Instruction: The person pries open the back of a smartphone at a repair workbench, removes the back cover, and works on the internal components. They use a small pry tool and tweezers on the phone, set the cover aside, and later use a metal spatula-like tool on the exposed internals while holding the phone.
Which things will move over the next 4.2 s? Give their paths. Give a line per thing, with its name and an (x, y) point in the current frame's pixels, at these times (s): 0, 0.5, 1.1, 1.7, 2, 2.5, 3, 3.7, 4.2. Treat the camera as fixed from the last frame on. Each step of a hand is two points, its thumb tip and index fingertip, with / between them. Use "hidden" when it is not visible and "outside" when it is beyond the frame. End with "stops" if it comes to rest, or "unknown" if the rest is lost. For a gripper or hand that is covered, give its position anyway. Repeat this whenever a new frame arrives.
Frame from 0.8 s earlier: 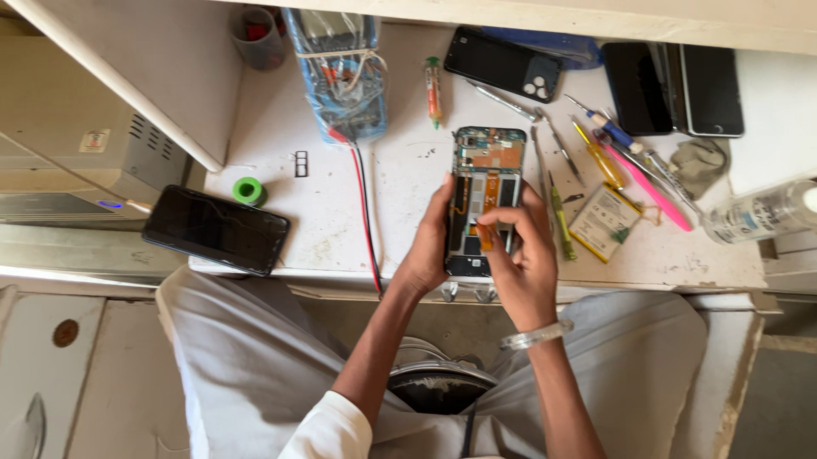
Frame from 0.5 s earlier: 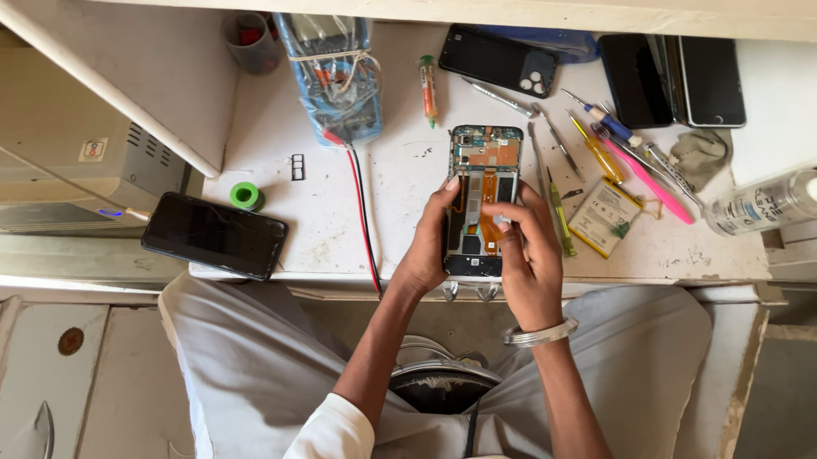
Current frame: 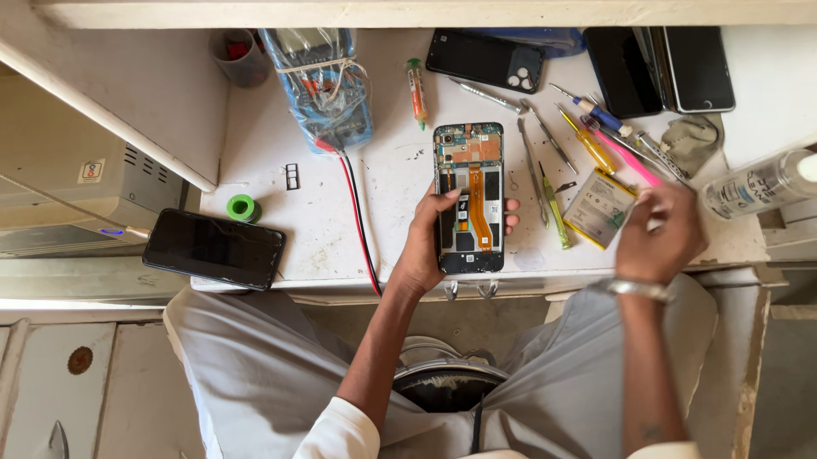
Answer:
opened smartphone with exposed internals: (468, 198) (471, 198) (468, 195) (481, 192) stops
metal spatula pry tool: (532, 172) (532, 172) (553, 180) (586, 139) (573, 147) (569, 149) (555, 156) (566, 145) (549, 151)
left hand: (454, 191)/(483, 171) (454, 189)/(491, 175) (447, 181)/(495, 178) (462, 182)/(495, 168) (464, 183)/(501, 175) (466, 182)/(503, 176) (442, 164)/(511, 179) stops
right hand: (647, 193)/(652, 185) (605, 170)/(612, 156) (539, 131)/(549, 128) (588, 141)/(627, 140) (567, 149)/(604, 148) (564, 151)/(598, 151) (556, 161)/(590, 158) (565, 152)/(599, 147) (556, 159)/(578, 156)

